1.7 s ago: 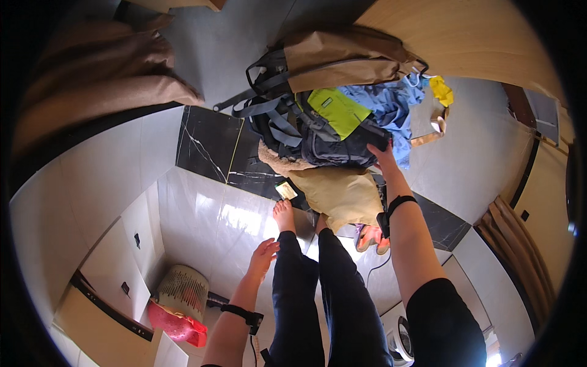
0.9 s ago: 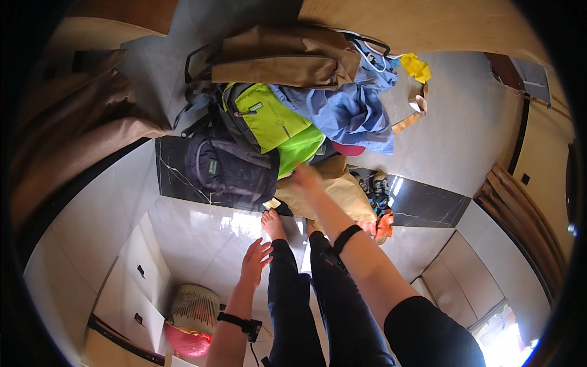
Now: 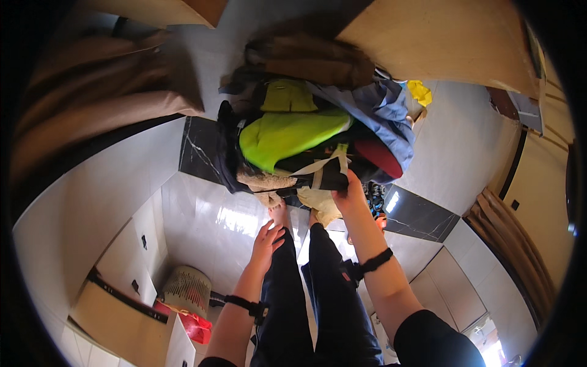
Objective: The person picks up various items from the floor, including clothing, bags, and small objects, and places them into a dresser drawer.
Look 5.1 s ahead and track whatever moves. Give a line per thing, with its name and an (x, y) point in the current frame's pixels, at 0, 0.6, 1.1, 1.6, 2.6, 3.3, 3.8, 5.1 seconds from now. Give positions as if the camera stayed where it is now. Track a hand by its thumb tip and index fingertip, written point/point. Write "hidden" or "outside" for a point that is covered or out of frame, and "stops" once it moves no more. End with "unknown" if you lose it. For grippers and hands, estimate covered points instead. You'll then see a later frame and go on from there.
black backpack with tan trim: (316, 167) (318, 229) (346, 327) outside hidden hidden outside (128, 337)
neon green fabric bag: (289, 135) (319, 174) (328, 273) outside hidden hidden (92, 356) (103, 355)
tan fuzzy hat: (262, 183) (254, 248) (251, 268) (220, 328) outside outside outside (139, 334)
left hand: (276, 229)/(276, 222) (279, 262)/(287, 253) (275, 316)/(280, 312) outside/(214, 363) outside outside outside (144, 360)/(138, 351)
right hand: (344, 172)/(344, 168) (357, 263)/(352, 261) (418, 319)/(404, 319) outside unknown

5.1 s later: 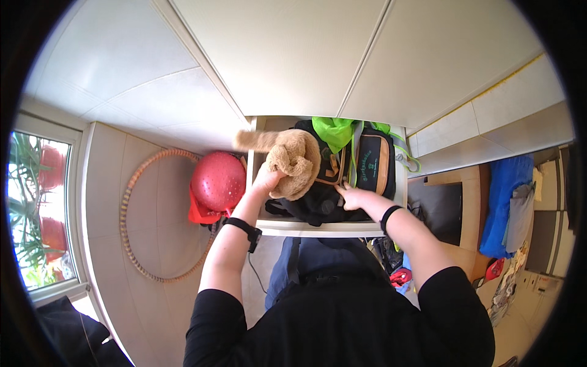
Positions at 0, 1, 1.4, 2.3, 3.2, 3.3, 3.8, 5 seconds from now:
black backpack with tan trim: (344, 172) (339, 174) (333, 174) (327, 185) (303, 142) stops
tan fuzzy hat: (292, 161) (295, 177) (289, 178) (273, 163) (372, 169) (373, 176) (348, 167) (283, 176)
left hand: (287, 171)/(284, 159) (299, 175)/(293, 168) (292, 179)/(270, 167) (256, 158)/(256, 144) (336, 174)/(334, 140) (348, 178)/(348, 157) (336, 161)/(339, 156) (274, 194)/(263, 182)
right hand: (348, 205)/(336, 185) (341, 162)/(339, 158) (356, 174)/(352, 165) (361, 188)/(359, 175) (392, 154)/(375, 146) (396, 155)/(380, 148) (340, 195)/(349, 157) (364, 186)/(366, 182)

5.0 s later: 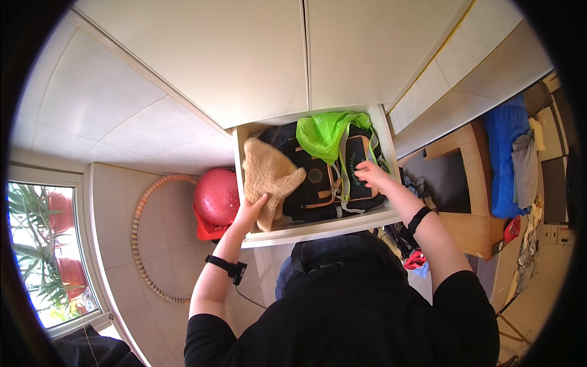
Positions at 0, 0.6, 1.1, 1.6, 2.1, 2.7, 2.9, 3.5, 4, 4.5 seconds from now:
neon green fabric bag: (327, 134) (327, 134) (335, 137) (334, 171) (339, 181) (338, 186) (345, 187) (345, 187) (345, 187) hidden
tan fuzzy hat: (269, 179) (274, 199) (279, 199) (267, 192) (267, 192) (267, 192) (267, 192) (267, 192) (267, 192) hidden
left hand: (265, 198)/(254, 189) (294, 223)/(282, 197) (292, 225)/(287, 201) (286, 188)/(280, 184) (302, 204)/(301, 198) (298, 213)/(304, 191) (319, 206)/(322, 189) (403, 244)/(410, 240) (370, 246)/(368, 242) (361, 246)/(357, 244)
right hand: (353, 173)/(356, 168) (354, 181)/(361, 163) (354, 135)/(349, 128) (359, 205)/(356, 201) (373, 212)/(372, 204) (357, 214)/(362, 210) (373, 238)/(376, 232) (408, 284)/(408, 281) (397, 273)/(394, 273) (393, 247)/(387, 247)

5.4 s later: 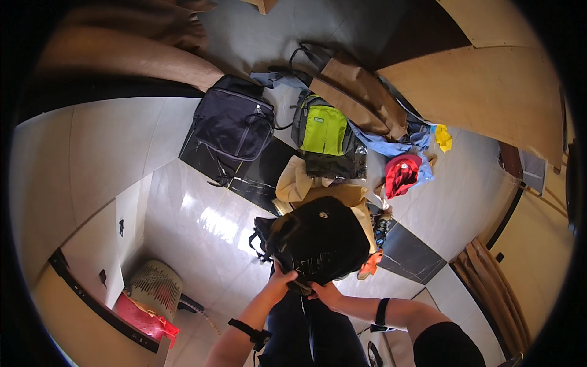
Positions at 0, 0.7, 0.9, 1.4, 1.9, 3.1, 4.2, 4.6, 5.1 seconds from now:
dark navy backpack: (234, 122) (234, 122) (234, 122) (243, 117) (273, 239) (268, 244) hidden (84, 363) outside
black backpack with lettering: (316, 240) (262, 229) (267, 228) (263, 232) (319, 238) (318, 247) outside hidden (66, 295)
lime and gray bag with plastic-wrapped black item: (325, 131) (325, 131) (325, 131) (325, 131) (325, 131) (337, 148) outside hidden hidden
left hand: (296, 273)/(282, 255) (257, 264)/(252, 256) (258, 266)/(253, 257) (259, 274)/(257, 260) (259, 263)/(263, 257) (254, 276)/(249, 266) unknown
right hand: (309, 281)/(306, 279) (291, 153)/(290, 150) (274, 150)/(276, 147) (256, 147)/(261, 146) (298, 265)/(296, 266) (351, 167)/(355, 165) (481, 365)/(496, 355) unknown

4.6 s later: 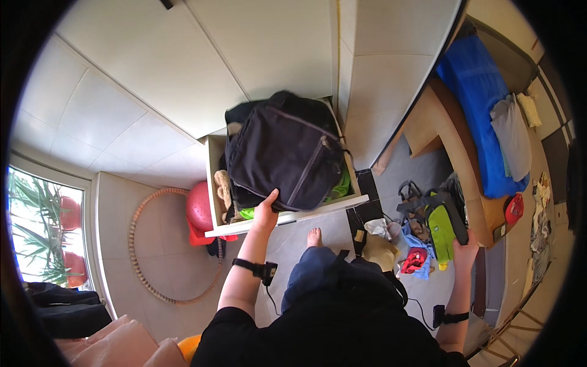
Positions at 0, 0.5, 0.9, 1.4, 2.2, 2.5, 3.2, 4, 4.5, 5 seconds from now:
dark navy backpack: (284, 154) (300, 175) stops
black backpack with lettering: (240, 119) (290, 139) (290, 139) (290, 139) (290, 139) (290, 139) (290, 139) (290, 139) (290, 139) hidden
lime and gray bag with plastic-wrapped black item: (444, 229) (379, 146) (305, 127) (259, 164) (270, 182) (269, 183) (256, 177) (255, 164) stops
left hand: (276, 193)/(278, 187) (264, 191)/(266, 180) (257, 184)/(250, 180) (228, 190)/(227, 188) (273, 218)/(276, 189) (275, 210)/(272, 184) (234, 175)/(223, 165) (279, 183)/(280, 171) (357, 254)/(361, 251) (339, 269)/(340, 266)
right hand: (459, 240)/(464, 232) (415, 166)/(424, 153) (334, 124)/(340, 105) (284, 140)/(276, 111) (347, 157)/(348, 152) (302, 148)/(307, 149) (339, 186)/(339, 179) (322, 221)/(322, 214) (372, 299)/(372, 298) (358, 301)/(356, 302)

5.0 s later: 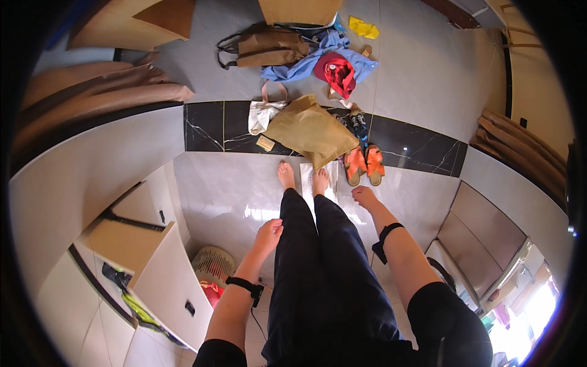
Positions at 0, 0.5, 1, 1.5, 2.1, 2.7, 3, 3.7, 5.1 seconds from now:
large tan bag: (312, 130) (312, 130) (298, 136) (282, 180) (274, 189) (272, 186) (271, 188) (282, 208) (104, 363)
small white tote bag: (263, 116) (263, 116) (263, 116) (263, 116) (273, 141) (314, 177) (315, 183) (309, 169) hidden
flat white bag: (317, 183) (317, 183) (317, 183) (317, 183) (317, 183) (326, 198) (325, 169) (330, 152) hidden
left hand: (281, 227)/(279, 221) (279, 213)/(279, 211) (287, 204)/(278, 186) (263, 198)/(263, 196) (256, 208)/(258, 205) (250, 206)/(253, 203) (249, 208)/(251, 205) (259, 229)/(260, 229) outside
right hand: (351, 194)/(352, 194) (333, 159)/(341, 153) (291, 169)/(296, 172) (295, 147)/(295, 145) (289, 146)/(296, 140) (325, 179)/(331, 177) (326, 184)/(331, 182) (335, 183)/(334, 170) unknown

